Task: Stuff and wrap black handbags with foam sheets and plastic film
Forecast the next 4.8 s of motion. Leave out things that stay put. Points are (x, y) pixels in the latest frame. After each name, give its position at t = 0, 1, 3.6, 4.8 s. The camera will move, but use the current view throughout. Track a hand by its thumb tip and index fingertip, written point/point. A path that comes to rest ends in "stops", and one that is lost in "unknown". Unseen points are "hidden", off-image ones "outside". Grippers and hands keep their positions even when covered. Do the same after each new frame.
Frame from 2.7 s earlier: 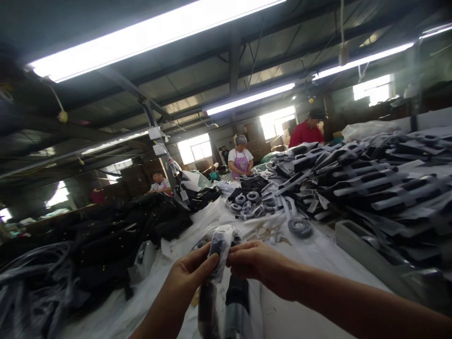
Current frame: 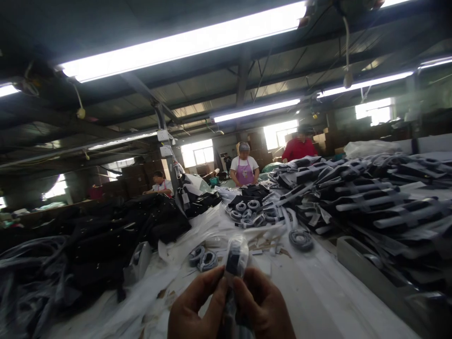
black handbag with wrapped handle: (237, 315) (307, 337) (265, 289) (263, 327)
coiled strap in plastic film: (236, 264) (248, 278) (237, 258) (250, 275)
strip of clear tape: (234, 267) (230, 278) (237, 269) (246, 284)
right hand: (234, 278)/(231, 284) (228, 287)/(229, 268) (351, 305)/(352, 315) (244, 284)/(249, 302)

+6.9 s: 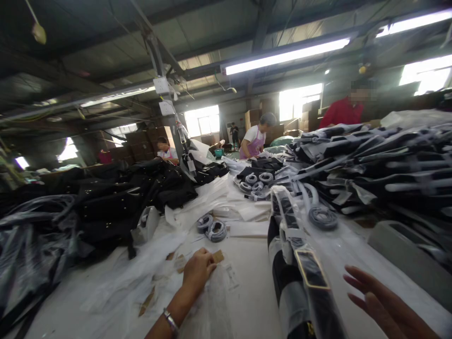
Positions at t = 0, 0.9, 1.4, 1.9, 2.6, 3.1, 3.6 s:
paper hang tag with string: (214, 258) (227, 253) (234, 263) (245, 271) outside outside hidden
left hand: (215, 264)/(212, 264) (204, 211)/(208, 211) (192, 213)/(196, 202) (183, 211)/(182, 191) (265, 299)/(259, 266) unknown

